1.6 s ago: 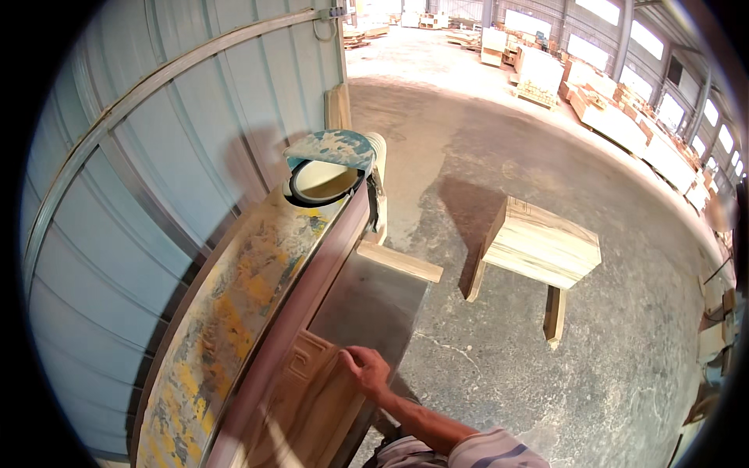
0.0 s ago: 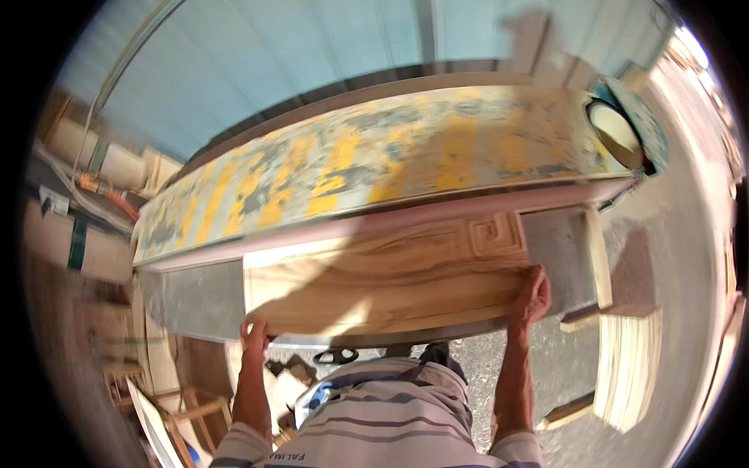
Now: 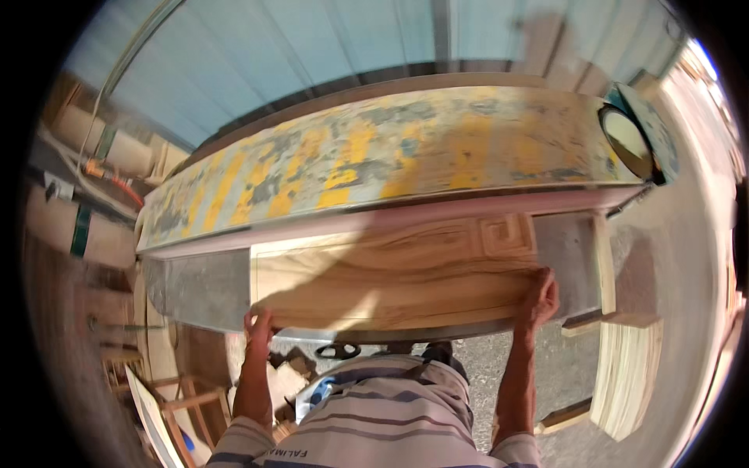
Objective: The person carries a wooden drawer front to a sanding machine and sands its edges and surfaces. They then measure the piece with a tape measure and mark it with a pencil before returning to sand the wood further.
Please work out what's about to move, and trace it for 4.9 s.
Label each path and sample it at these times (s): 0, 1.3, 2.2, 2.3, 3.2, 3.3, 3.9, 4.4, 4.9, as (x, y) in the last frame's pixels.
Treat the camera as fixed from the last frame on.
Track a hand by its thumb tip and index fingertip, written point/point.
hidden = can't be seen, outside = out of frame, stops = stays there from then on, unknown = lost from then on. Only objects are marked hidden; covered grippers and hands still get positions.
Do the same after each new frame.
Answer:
carved wooden drawer front: (396, 275) (369, 279) (359, 312) (365, 310) (361, 302) (358, 303) (341, 308) (353, 311) (350, 302)
left hand: (268, 309)/(257, 307) (252, 308)/(247, 305) (215, 321)/(218, 314) (207, 310)/(213, 302) (218, 295)/(229, 289) (214, 302)/(228, 293) (204, 308)/(213, 294) (196, 294)/(207, 291) (210, 306)/(216, 291)
right hand: (551, 274)/(540, 275) (525, 278)/(513, 278) (498, 292)/(503, 279) (514, 300)/(518, 282) (580, 279)/(577, 259) (587, 278)/(579, 258) (601, 274)/(588, 254) (596, 279)/(582, 258) (594, 286)/(581, 264)

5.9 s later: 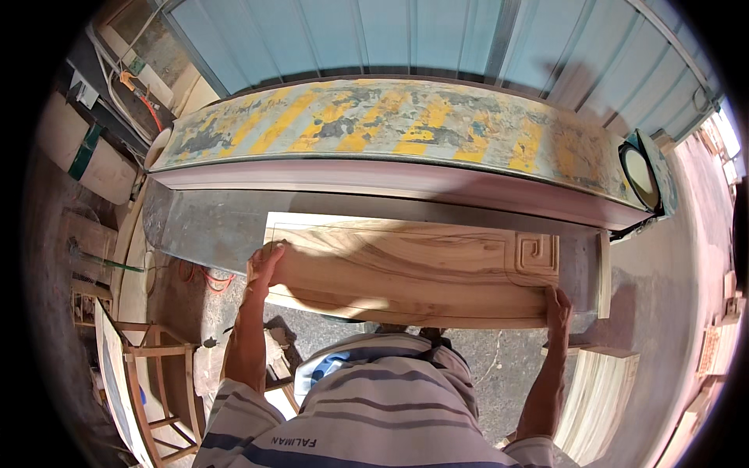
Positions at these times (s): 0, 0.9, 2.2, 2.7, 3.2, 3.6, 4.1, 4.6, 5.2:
carved wooden drawer front: (412, 271) (414, 264) (361, 235) (412, 243) (451, 248) (418, 246) (433, 250) (447, 251) (449, 251)
left hand: (280, 247)/(276, 248) (287, 280)/(272, 275) (229, 243)/(224, 243) (253, 253)/(243, 252) (298, 263)/(281, 259) (268, 257)/(256, 254) (298, 263)/(282, 260) (316, 265)/(296, 261) (309, 263)/(292, 259)
right hand: (552, 288)/(549, 294) (559, 285)/(559, 282) (482, 261)/(486, 262) (534, 268)/(530, 270) (578, 271)/(570, 274) (548, 269)/(542, 268) (578, 270)/(567, 270) (589, 272)/(580, 270) (591, 274)/(580, 271)

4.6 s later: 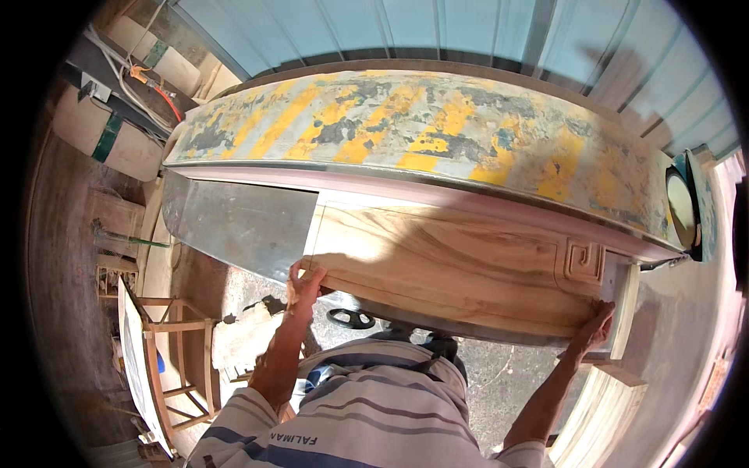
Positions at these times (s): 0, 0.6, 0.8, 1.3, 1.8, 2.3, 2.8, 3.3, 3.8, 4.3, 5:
carved wooden drawer front: (459, 267) (461, 267) (449, 262) (446, 265) (399, 271) (392, 298) (413, 279) (427, 275) (414, 279) (394, 288) (405, 295)
left hand: (322, 269)/(304, 262) (316, 266)/(301, 259) (306, 266)/(292, 260) (309, 268)/(296, 261) (254, 268)/(254, 265) (242, 264)/(253, 262) (235, 231)/(247, 219) (248, 229)/(259, 221) (236, 235)/(250, 224) (235, 244)/(237, 232) (222, 239)/(232, 232)
right hand: (610, 304)/(602, 299) (612, 307)/(601, 301) (604, 303)/(592, 298) (602, 304)/(593, 300) (542, 310)/(538, 307) (529, 312)/(535, 309) (583, 324)/(592, 305) (596, 322)/(598, 304) (619, 314)/(619, 294) (638, 317)/(630, 293) (636, 331)/(626, 306)

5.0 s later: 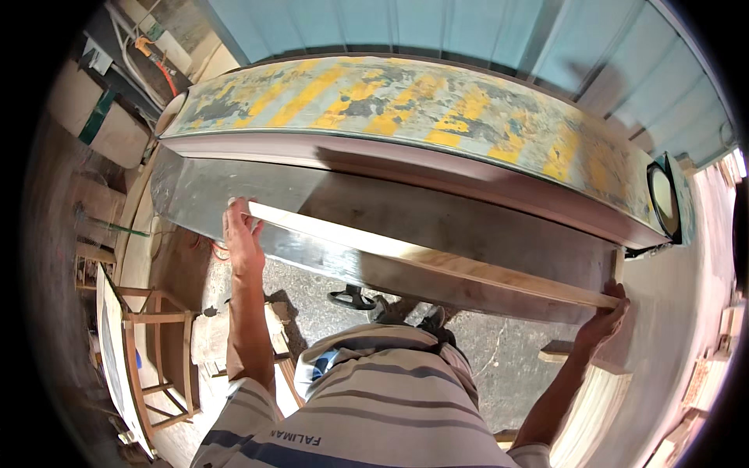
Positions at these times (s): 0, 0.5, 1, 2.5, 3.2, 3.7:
carved wooden drawer front: (431, 260) (436, 293) (444, 288) (453, 242) (407, 230) (464, 246)
left hand: (232, 204)/(240, 201) (243, 257)/(233, 234) (263, 258)/(268, 250) (307, 241)/(289, 237) (259, 223)/(244, 222) (332, 250)/(306, 242)
right hand: (628, 303)/(617, 283) (609, 354)/(602, 332) (579, 347)/(574, 338) (586, 281)/(577, 279) (531, 270)/(529, 268) (601, 287)/(590, 283)

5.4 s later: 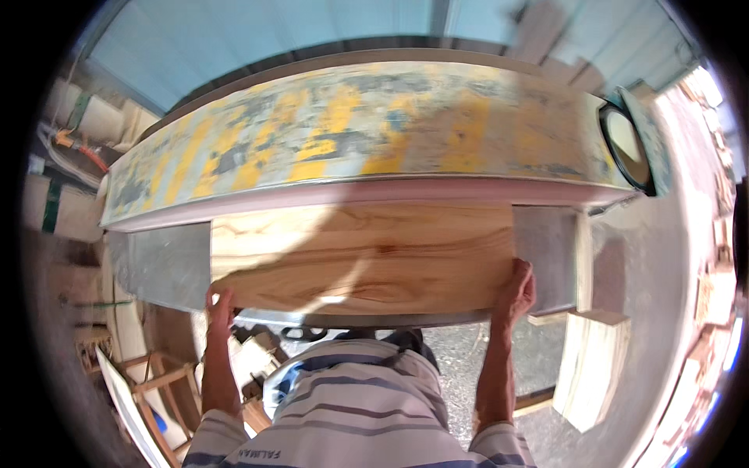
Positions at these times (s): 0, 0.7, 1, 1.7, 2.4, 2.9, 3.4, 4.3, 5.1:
carved wooden drawer front: (365, 257) (385, 257) (382, 258) (364, 260) (331, 297) (335, 292) (324, 283) (334, 297) (328, 297)
left hand: (232, 290)/(219, 285) (249, 288)/(235, 284) (255, 292)/(237, 286) (243, 290)/(229, 285) (201, 316)/(208, 318) (175, 294)/(186, 282) (178, 275)/(186, 263) (168, 287)/(162, 281) (163, 285)/(165, 277)
right hand: (532, 266)/(521, 264) (554, 267)/(542, 261) (560, 264)/(548, 260) (543, 263)/(529, 264) (479, 280)/(486, 272) (525, 284)/(525, 272) (551, 284)/(546, 265) (576, 274)/(557, 254) (578, 270)/(561, 249)

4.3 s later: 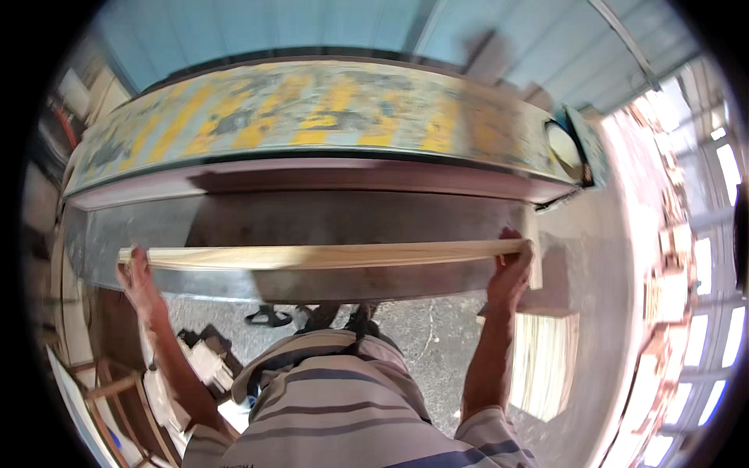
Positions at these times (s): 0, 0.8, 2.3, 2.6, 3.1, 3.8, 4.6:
carved wooden drawer front: (325, 256) (319, 256) (371, 310) (352, 319) (352, 305) (470, 356) (477, 332)
left hand: (137, 253)/(127, 250) (130, 252)/(131, 248) (234, 330)/(238, 320) (238, 337)/(243, 326) (238, 312)/(262, 278) (452, 322)/(446, 313) (472, 315)/(459, 307)
right hand: (530, 244)/(512, 231) (532, 240)/(515, 226) (499, 319)/(496, 302) (481, 343)/(481, 327) (489, 392)/(474, 376) (497, 446)/(493, 431) (503, 428)/(493, 417)

